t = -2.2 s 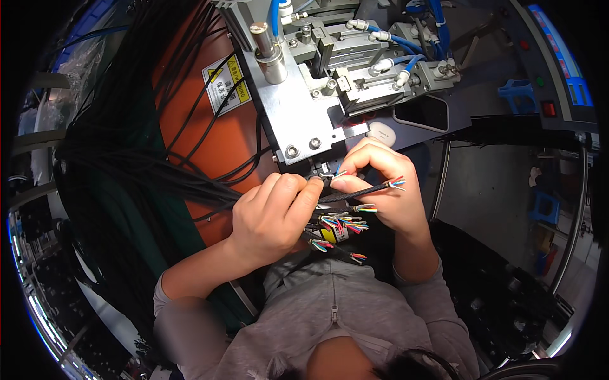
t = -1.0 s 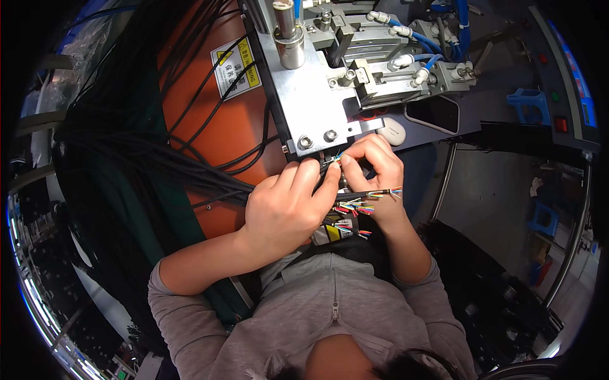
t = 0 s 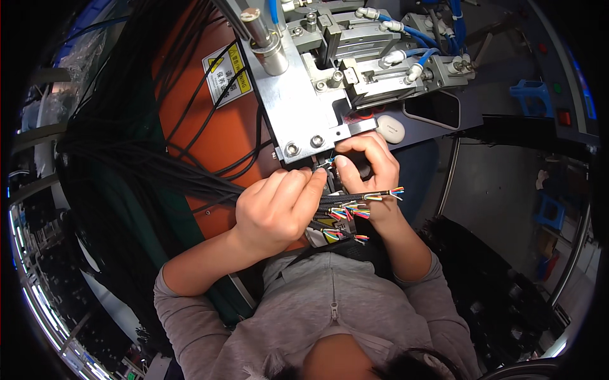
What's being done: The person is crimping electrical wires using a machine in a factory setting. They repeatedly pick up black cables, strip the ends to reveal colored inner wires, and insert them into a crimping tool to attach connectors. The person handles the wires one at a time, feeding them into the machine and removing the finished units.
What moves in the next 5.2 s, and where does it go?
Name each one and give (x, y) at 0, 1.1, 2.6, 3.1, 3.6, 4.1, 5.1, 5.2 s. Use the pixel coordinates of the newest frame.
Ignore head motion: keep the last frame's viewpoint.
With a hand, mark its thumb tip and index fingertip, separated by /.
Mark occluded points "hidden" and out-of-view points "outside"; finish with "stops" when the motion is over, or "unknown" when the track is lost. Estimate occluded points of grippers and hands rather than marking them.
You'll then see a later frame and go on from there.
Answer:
black cable with colored wires: (357, 197) (353, 180) (323, 186) (333, 184) (336, 189) (335, 191) (323, 168) (323, 168)
left hand: (307, 187)/(317, 170) (299, 188)/(299, 180) (316, 198)/(309, 187) (315, 204)/(319, 179) (311, 195)/(322, 184) (309, 190)/(319, 186) (310, 190)/(326, 167) (311, 189)/(328, 165)
right hand: (340, 155)/(350, 157) (351, 169)/(355, 151) (330, 181)/(342, 174) (344, 176)/(348, 175) (349, 179)/(344, 182) (348, 181)/(343, 182) (341, 164)/(347, 165) (341, 161)/(347, 162)

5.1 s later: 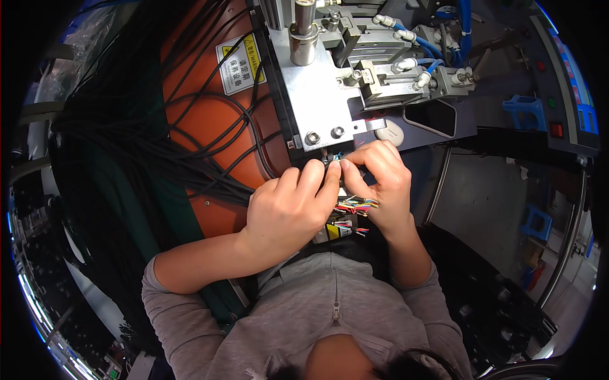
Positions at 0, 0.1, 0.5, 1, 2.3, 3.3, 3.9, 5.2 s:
bundle of black cables with colored wire ends: (207, 178) (207, 177) (206, 172) (197, 168) (197, 161) (206, 169) (207, 170) (184, 160)
black cable with colored wires: hidden hidden hidden hidden (331, 187) (330, 168) (323, 162) hidden
left hand: (313, 185)/(332, 163) (315, 184)/(334, 161) (315, 183)/(328, 164) (303, 184)/(309, 173) (325, 194)/(321, 177) (316, 190)/(339, 168) (313, 182)/(331, 161) (275, 183)/(288, 168)
right hand: (346, 161)/(351, 163) (346, 159)/(352, 160) (342, 154)/(343, 155) (345, 155)/(349, 153) (333, 195)/(341, 170) (350, 163)/(353, 162) (345, 156)/(348, 158) (304, 202)/(297, 183)

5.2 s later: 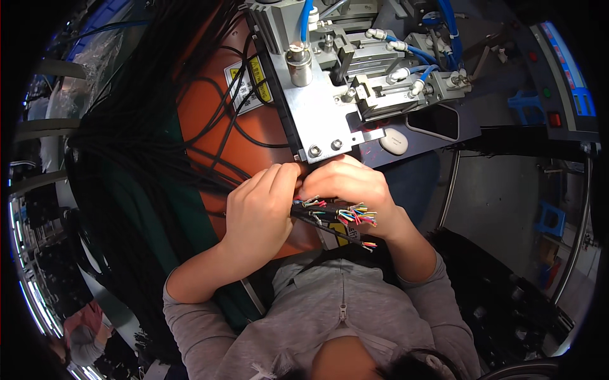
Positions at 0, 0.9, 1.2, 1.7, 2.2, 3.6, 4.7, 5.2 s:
bundle of black cables with colored wire ends: (202, 176) (212, 173) (214, 173) (216, 176) (223, 182) (223, 162) (210, 168) (213, 172)
black cable with colored wires: hidden hidden hidden hidden hidden hidden (370, 185) (344, 196)
left hand: (286, 195)/(297, 181) (329, 204)/(330, 181) (329, 205)/(328, 182) (323, 193)/(323, 187) (324, 202)/(344, 178) (335, 192)/(328, 186) (330, 221)/(340, 190) (335, 209)/(335, 186)
right hand: (313, 211)/(306, 193) (335, 189)/(355, 169) (336, 182)/(347, 169) (340, 178)/(353, 176) (354, 171)/(358, 167) (387, 142)/(389, 145) (382, 196)/(395, 186) (351, 206)/(370, 187)

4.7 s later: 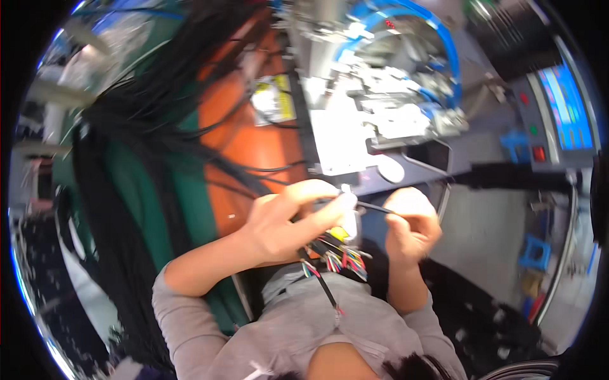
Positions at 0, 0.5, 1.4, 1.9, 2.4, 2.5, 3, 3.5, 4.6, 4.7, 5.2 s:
bundle of black cables with colored wire ends: (228, 171) (235, 174) (236, 183) (239, 191) (238, 194) (238, 194) (236, 189) (231, 188) (235, 180) stops
black cable with colored wires: (371, 206) (349, 213) (348, 211) (341, 199) (337, 195) (336, 195) (337, 193) (335, 196) hidden hidden hidden
black cable with colored wires: hidden hidden hidden hidden hidden hidden hidden hidden (346, 219) (346, 218) (340, 207)
left hand: (333, 235)/(345, 208) (338, 225)/(342, 204) (323, 223)/(339, 199) (325, 212)/(350, 198) (318, 207)/(344, 194) (318, 207)/(344, 194) (320, 211)/(334, 195) (312, 212)/(317, 204) (339, 232)/(334, 216) (340, 230)/(332, 219) (335, 226)/(331, 210)
right hand: (381, 217)/(393, 209) (355, 222)/(374, 206) (359, 210)/(367, 205) (356, 193)/(359, 189) (353, 191)/(357, 194) (353, 194)/(358, 197) (349, 191)/(348, 195) (352, 187)/(351, 191) (354, 219)/(347, 212) (361, 215)/(346, 214) (348, 214)/(346, 197)

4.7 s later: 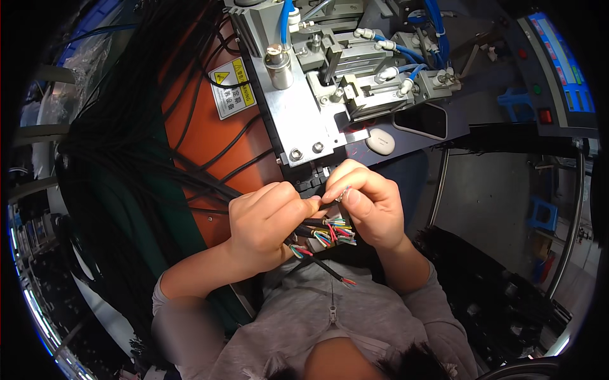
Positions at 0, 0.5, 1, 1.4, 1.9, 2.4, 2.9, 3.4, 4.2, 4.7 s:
bundle of black cables with colored wire ends: (198, 181) (197, 181) (199, 183) (199, 184) (200, 184) (197, 181) (202, 186) (204, 187) (202, 180) (211, 191)
black cable with colored wires: (326, 204) (320, 192) (321, 195) (321, 194) (319, 200) (325, 193) (323, 184) (324, 183) (331, 175) (329, 212)
left hand: (323, 217)/(311, 207) (318, 212)/(309, 196) (318, 214)/(310, 194) (320, 223)/(316, 187) (307, 212)/(313, 190) (311, 208)/(320, 187) (307, 208)/(315, 185) (306, 199)/(318, 181) (312, 195)/(325, 175) (314, 229)/(323, 211)
right hand: (341, 199)/(325, 200) (330, 197)/(323, 180) (328, 198)/(330, 184) (329, 194)/(334, 190) (328, 196)/(336, 190) (334, 194)/(334, 187) (330, 184)/(338, 180) (329, 185)/(339, 179) (334, 183)/(342, 175) (326, 212)/(334, 206)

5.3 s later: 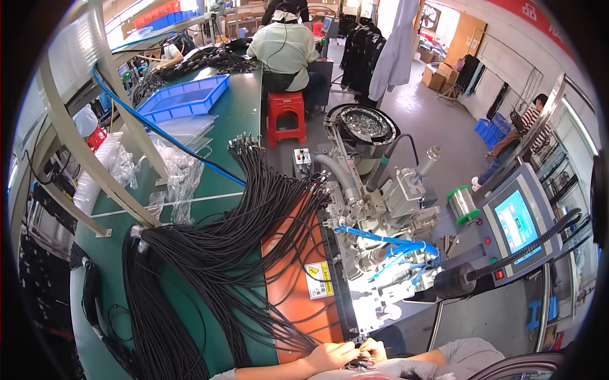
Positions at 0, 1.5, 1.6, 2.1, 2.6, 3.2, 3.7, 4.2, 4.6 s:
black cable with colored wires: hidden (365, 343) (366, 344) (360, 334) (356, 333) (355, 332) (357, 331) (354, 331) hidden
left hand: (350, 357)/(357, 350) (353, 358)/(362, 341) (354, 358)/(362, 339) (352, 347)/(360, 336) (348, 343)/(358, 334) (348, 340)/(360, 332) (349, 342)/(354, 334) (348, 342)/(353, 334) (340, 344)/(342, 340)
right hand: (348, 355)/(352, 353) (370, 346)/(374, 343) (372, 343)/(377, 342) (369, 329)/(371, 329) (366, 330)/(369, 330) (365, 328)/(368, 327) (369, 333)/(368, 327) (359, 338)/(359, 331) (366, 336)/(367, 331)

